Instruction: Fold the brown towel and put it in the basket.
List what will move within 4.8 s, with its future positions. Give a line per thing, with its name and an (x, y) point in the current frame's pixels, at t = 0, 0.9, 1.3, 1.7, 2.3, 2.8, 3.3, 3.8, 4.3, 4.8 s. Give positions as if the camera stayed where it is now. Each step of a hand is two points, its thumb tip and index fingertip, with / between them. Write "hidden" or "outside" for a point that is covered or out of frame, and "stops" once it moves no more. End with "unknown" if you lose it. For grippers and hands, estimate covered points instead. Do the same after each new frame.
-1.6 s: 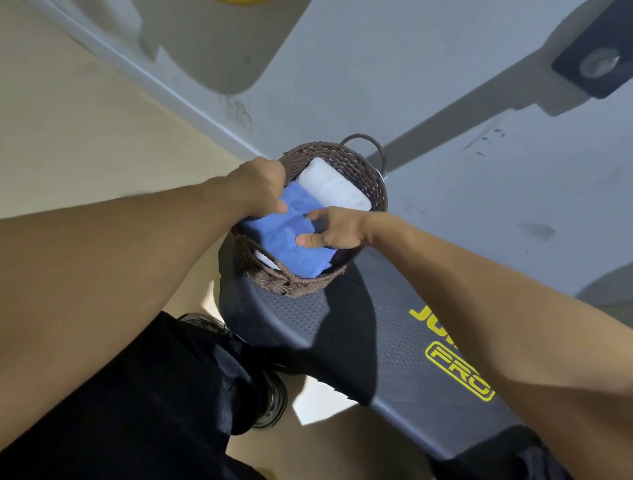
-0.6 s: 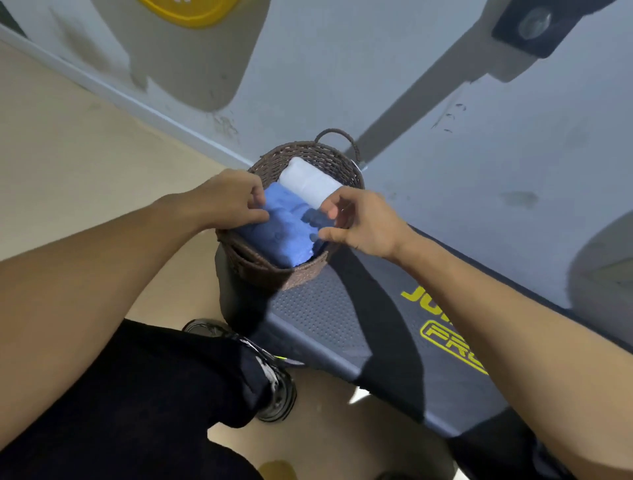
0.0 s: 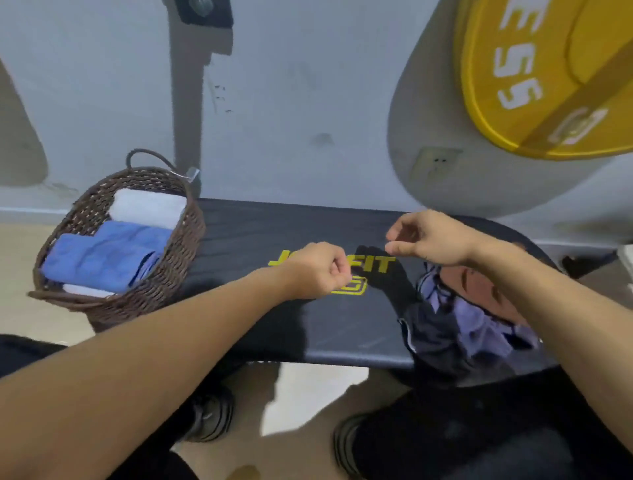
brown towel: (480, 291) (496, 277) (419, 256) (339, 243) (322, 292) (322, 286) (299, 274) (305, 269) (273, 272) (299, 291)
left hand: (345, 276)/(343, 280) (469, 265)/(455, 236) (388, 246)/(389, 242) (312, 243)/(319, 234) (308, 292)/(292, 266) (301, 289)/(288, 285) (267, 275)/(248, 250) (292, 270)/(286, 266) (212, 267)/(206, 268) (283, 302)/(273, 302)
right hand: (385, 251)/(391, 244) (453, 247)/(457, 242) (441, 275)/(438, 252) (349, 243)/(358, 238) (344, 268)/(343, 260) (359, 252)/(362, 247) (368, 273)/(382, 241) (357, 226)/(364, 220) (329, 237)/(337, 219) (347, 253)/(340, 248)

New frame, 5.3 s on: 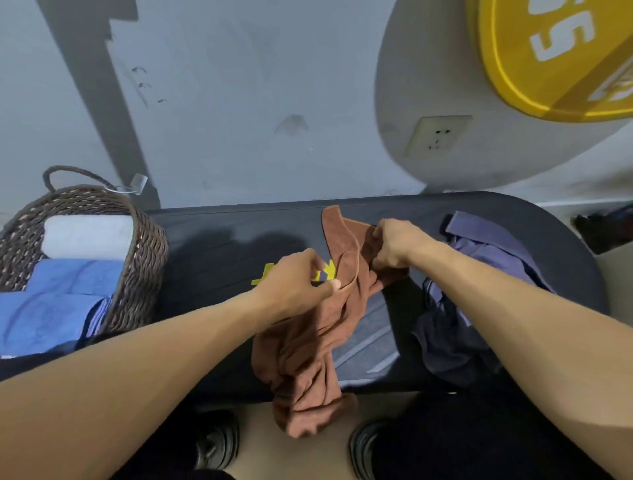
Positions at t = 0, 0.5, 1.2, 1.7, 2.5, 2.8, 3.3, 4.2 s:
brown towel: (316, 327) (317, 315) (303, 306) (302, 305) (297, 297) (297, 298) (298, 302) (306, 310)
left hand: (338, 281)/(321, 272) (310, 272)/(302, 275) (285, 229)/(281, 225) (261, 224)/(268, 225) (238, 212)/(228, 222) (257, 216)/(253, 212) (277, 334)/(271, 322) (248, 321)/(238, 316)
right hand: (374, 265)/(378, 242) (382, 253)/(375, 235) (376, 247)/(387, 244) (366, 220)/(374, 221) (380, 213)/(380, 219) (378, 216)/(381, 221) (323, 315)/(335, 324) (366, 327)/(378, 335)

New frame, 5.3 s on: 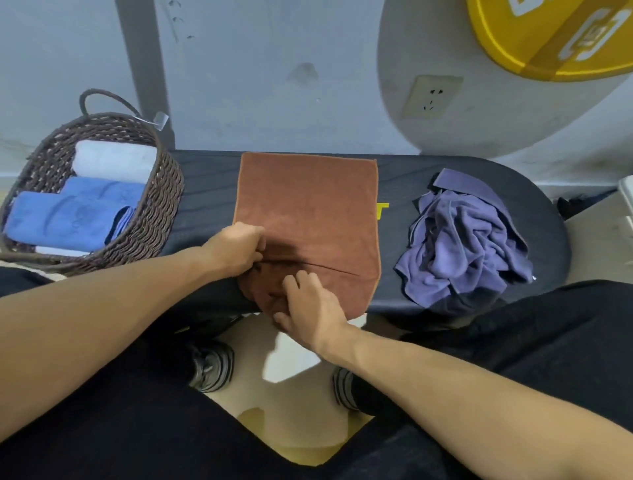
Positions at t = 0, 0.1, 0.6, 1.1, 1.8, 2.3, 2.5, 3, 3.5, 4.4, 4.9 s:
brown towel: (309, 230) (308, 230) (309, 225) (313, 223) (308, 210) (312, 215) (314, 216) (311, 215) stops
left hand: (258, 255)/(259, 249) (259, 262)/(269, 257) (279, 237)/(279, 235) (275, 234)/(270, 226) (284, 244)/(279, 231) (269, 192)/(267, 199) (275, 202)/(269, 195) (272, 218)/(279, 219) (256, 185)/(256, 187) (255, 161)/(256, 168) (249, 156)/(241, 168)
right hand: (276, 311)/(289, 290) (278, 300)/(287, 287) (301, 243)/(318, 240) (312, 267)/(315, 265) (339, 252)/(337, 251) (375, 196)/(375, 201) (370, 223)/(384, 217) (370, 214)/(375, 222) (359, 189)/(371, 200) (372, 158)/(371, 162) (374, 167)/(376, 178)

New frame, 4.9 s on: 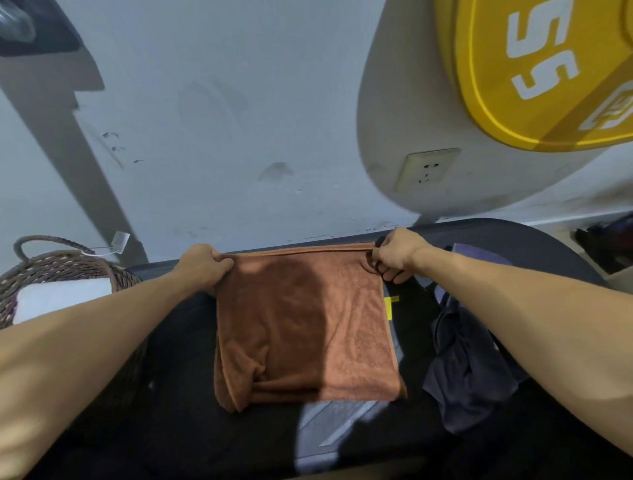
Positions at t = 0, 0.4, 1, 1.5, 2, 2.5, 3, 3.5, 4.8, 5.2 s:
brown towel: (305, 325) (305, 322) (306, 323) (308, 326) (307, 333) (306, 341) (300, 336) (301, 337) (304, 340) (305, 349)
left hand: (228, 260)/(220, 278) (223, 256)/(217, 273) (240, 318)/(222, 332) (239, 360)/(233, 359) (223, 374)/(215, 378) (212, 368)/(193, 377) (346, 404)/(345, 401) (353, 413)/(345, 412) (354, 446)/(345, 447) (257, 411)/(247, 414)
right hand: (374, 252)/(378, 263) (370, 248)/(379, 266) (367, 304)/(389, 312) (384, 350)/(400, 360) (390, 369)/(404, 383) (381, 367)/(405, 368) (367, 264)/(374, 262) (369, 260)/(374, 262) (375, 265)/(383, 257) (343, 355)/(349, 338)

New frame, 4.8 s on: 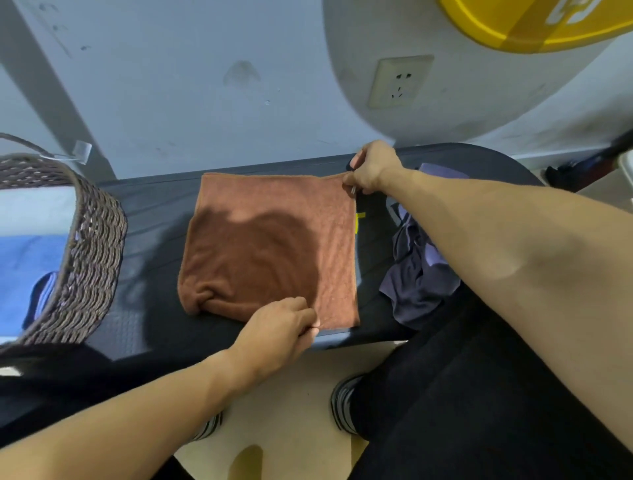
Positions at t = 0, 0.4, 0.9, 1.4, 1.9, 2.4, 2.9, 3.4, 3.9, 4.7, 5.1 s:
brown towel: (272, 247) (272, 252) (269, 251) (281, 262) (276, 266) (272, 272) (276, 270) (262, 259) (249, 269) (256, 263) (256, 263)
left hand: (315, 333)/(306, 333) (226, 304)/(217, 307) (203, 306)/(183, 316) (207, 341)/(203, 346) (206, 341)/(194, 362) (200, 335)/(191, 358) (206, 335)/(197, 342) (181, 328)/(188, 336) (163, 339)/(149, 358) (249, 328)/(247, 308) (243, 360)/(230, 358)
right hand: (344, 183)/(353, 175) (305, 253)/(311, 238) (320, 327)/(313, 323) (320, 319)/(324, 306) (221, 216)/(213, 213) (195, 203)/(205, 201) (197, 206)/(210, 204) (187, 197)/(190, 195) (162, 188)/(174, 177) (325, 330)/(338, 283) (311, 349)/(307, 312)

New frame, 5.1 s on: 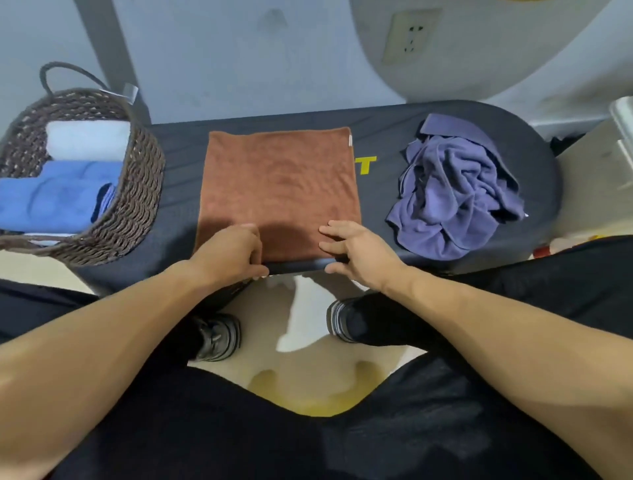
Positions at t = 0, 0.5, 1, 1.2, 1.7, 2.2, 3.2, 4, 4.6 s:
brown towel: (280, 193) (280, 186) (283, 193) (283, 213) (282, 213) (286, 220) (294, 222) (296, 230) (294, 230)
left hand: (266, 271)/(256, 267) (274, 245)/(270, 240) (225, 252)/(226, 248) (215, 263)/(218, 261) (215, 251)/(212, 255) (214, 230)/(217, 230) (218, 213)/(224, 214) (222, 220)/(219, 227) (215, 219)/(210, 223)
right hand: (325, 267)/(322, 239) (332, 217)/(334, 223) (342, 244)/(345, 245) (353, 256)/(360, 252) (349, 223)/(348, 221) (352, 221)/(365, 223) (373, 182)/(372, 184) (366, 194)/(371, 211) (365, 192)/(369, 199)

